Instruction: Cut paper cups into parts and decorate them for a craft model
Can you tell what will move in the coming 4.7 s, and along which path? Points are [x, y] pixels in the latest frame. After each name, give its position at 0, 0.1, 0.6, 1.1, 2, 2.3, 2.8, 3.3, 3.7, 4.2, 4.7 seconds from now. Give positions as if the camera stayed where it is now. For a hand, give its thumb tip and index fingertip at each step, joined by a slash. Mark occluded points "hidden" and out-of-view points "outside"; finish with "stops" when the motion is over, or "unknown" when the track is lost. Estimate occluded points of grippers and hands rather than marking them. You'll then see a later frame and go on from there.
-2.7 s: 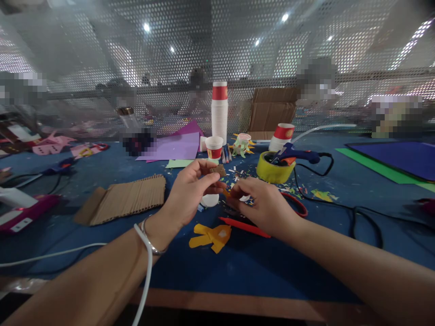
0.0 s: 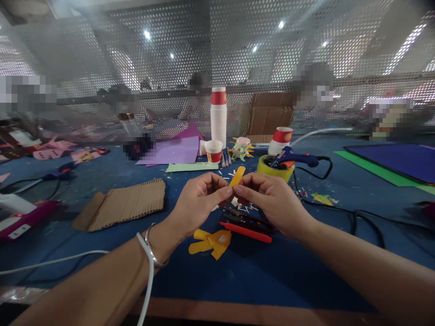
rounded yellow paper strip: [237, 177] [238, 177] [236, 175] [235, 177] [240, 176] [239, 177] [226, 170] [227, 170] [220, 184] [208, 174] [207, 180]
left hand: [238, 188]/[228, 191] [238, 188]/[228, 191] [233, 186]/[227, 189] [236, 190]/[225, 193] [238, 193]/[229, 187] [239, 192]/[231, 189] [231, 183]/[224, 184] [237, 185]/[226, 183] [243, 190]/[227, 179] [233, 185]/[223, 172] [234, 189]/[221, 175]
right hand: [232, 187]/[238, 196] [232, 186]/[238, 196] [234, 187]/[236, 192] [235, 189]/[236, 192] [236, 188]/[236, 181] [236, 189]/[238, 189] [237, 188]/[236, 185] [236, 190]/[238, 193] [243, 193]/[238, 197] [244, 195]/[244, 199] [268, 168]/[273, 175]

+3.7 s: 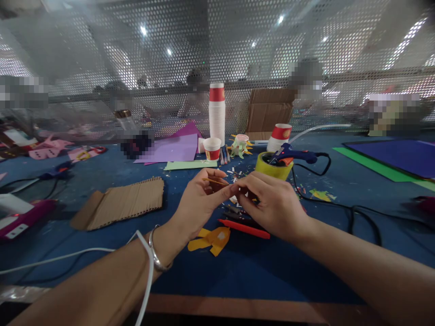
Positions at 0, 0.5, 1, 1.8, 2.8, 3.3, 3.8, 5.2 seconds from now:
small brown cardboard piece: [227, 181] [222, 178] [222, 180] [220, 179] [215, 172] stops
rounded yellow paper strip: [217, 181] [205, 172] [205, 178] [204, 176] [199, 172] stops
blue hot glue gun: [292, 156] [292, 156] [292, 156] [301, 124] [281, 143] [271, 148] [270, 153] [270, 153]
left hand: [241, 188]/[224, 177] [230, 182]/[220, 170] [232, 186]/[218, 172] [229, 185]/[216, 172] [226, 182]/[213, 166] stops
right hand: [241, 190]/[236, 194] [242, 192]/[242, 196] [266, 165]/[271, 172] [308, 130]/[313, 138] [282, 156]/[293, 162] [264, 170]/[273, 171] [265, 172]/[271, 176] [267, 170]/[281, 175]

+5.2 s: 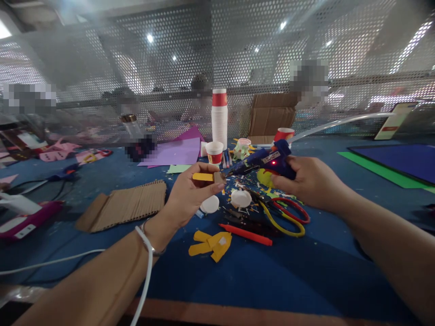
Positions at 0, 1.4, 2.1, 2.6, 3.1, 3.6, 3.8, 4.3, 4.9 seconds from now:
small brown cardboard piece: [218, 177] [221, 178] [218, 176] [218, 177] [224, 183] [229, 188] stops
rounded yellow paper strip: [203, 177] [204, 177] [202, 175] [202, 176] [207, 180] [212, 185] stops
pointed yellow paper strip: [221, 240] [221, 240] [221, 240] [227, 215] [234, 189] stops
blue hot glue gun: [272, 158] [292, 158] [296, 161] stops
left hand: [229, 187]/[217, 172] [231, 187]/[219, 172] [228, 182]/[216, 170] [229, 185]/[217, 171] [233, 192]/[222, 176] [238, 199]/[229, 182] [240, 202]/[231, 184] [239, 198]/[229, 185] [240, 197]/[225, 177]
right hand: [269, 175]/[284, 181] [290, 164]/[302, 168] [227, 228]/[225, 229] [223, 237]/[222, 242] [235, 191]/[240, 193] [235, 191]/[244, 193] [236, 191]/[245, 194] [234, 192]/[243, 197] [234, 194]/[238, 199]

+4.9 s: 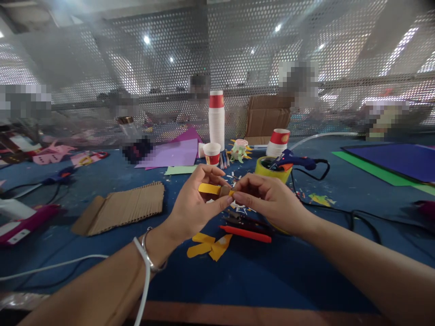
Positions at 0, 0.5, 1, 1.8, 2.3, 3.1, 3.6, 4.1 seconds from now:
small brown cardboard piece: [225, 191] [227, 187] [228, 190] [224, 185] [225, 184] [214, 177] [216, 179] [221, 185]
rounded yellow paper strip: [209, 188] [211, 181] [213, 184] [208, 180] [209, 180] [200, 174] [204, 170] [215, 175]
pointed yellow paper strip: [231, 193] [233, 190] [233, 189] [232, 187] [233, 186] [229, 182] [229, 189] hidden
left hand: [237, 197]/[222, 177] [237, 195]/[217, 176] [237, 197]/[218, 180] [234, 191]/[217, 177] [234, 192]/[220, 176] [224, 182]/[213, 172] [226, 184]/[221, 178] [227, 189]/[219, 187]
right hand: [232, 194]/[236, 199] [233, 191]/[238, 196] [232, 194]/[235, 199] [232, 191]/[237, 198] [235, 190]/[239, 198] [236, 190]/[240, 197] [242, 185]/[242, 190] [238, 192]/[237, 194]

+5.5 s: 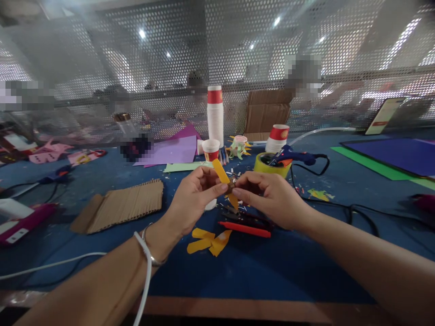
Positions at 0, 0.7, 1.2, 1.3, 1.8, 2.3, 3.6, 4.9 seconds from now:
small brown cardboard piece: [230, 187] [208, 171] [206, 171] [206, 171] [207, 171] [209, 172] [228, 232] hidden
rounded yellow paper strip: [221, 172] [196, 159] [195, 159] [195, 159] [196, 160] [199, 162] [215, 214] [231, 225]
pointed yellow paper strip: [233, 200] [214, 181] [212, 179] [212, 179] [213, 180] [215, 182] [237, 253] [268, 260]
red marker pen: [245, 229] [245, 229] [245, 229] [245, 229] [240, 231] [241, 223] [251, 199] [238, 180]
left hand: [231, 184]/[220, 177] [208, 168]/[199, 166] [205, 167]/[196, 166] [206, 167]/[196, 166] [207, 168]/[198, 167] [209, 170]/[201, 168] [229, 225]/[215, 228] [256, 267]/[260, 244]
right hand: [234, 190]/[237, 196] [248, 198]/[251, 203] [243, 224]/[249, 224] [243, 226]/[248, 226] [243, 229]/[245, 230] [244, 231]/[238, 233] [245, 208]/[241, 209] [243, 200]/[243, 201]

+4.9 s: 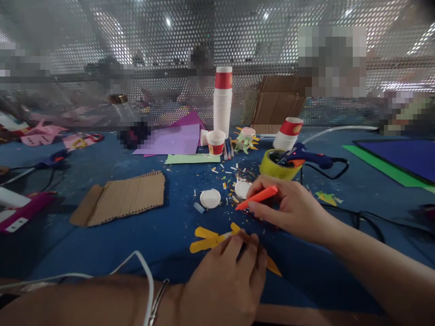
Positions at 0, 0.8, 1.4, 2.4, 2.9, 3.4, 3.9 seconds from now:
red marker pen: [258, 197] [257, 207] [258, 211] [255, 212] [257, 212] [259, 211] [260, 213]
left hand: [261, 274]/[265, 248] [262, 280]/[266, 252] [264, 291]/[266, 255] [267, 298]/[268, 254] [263, 289]/[267, 254] [259, 282]/[267, 255] [259, 281]/[266, 253]
right hand: [251, 205]/[251, 205] [249, 209]/[250, 213] [251, 214]/[251, 217] [248, 216]/[251, 218] [249, 215]/[252, 217] stops

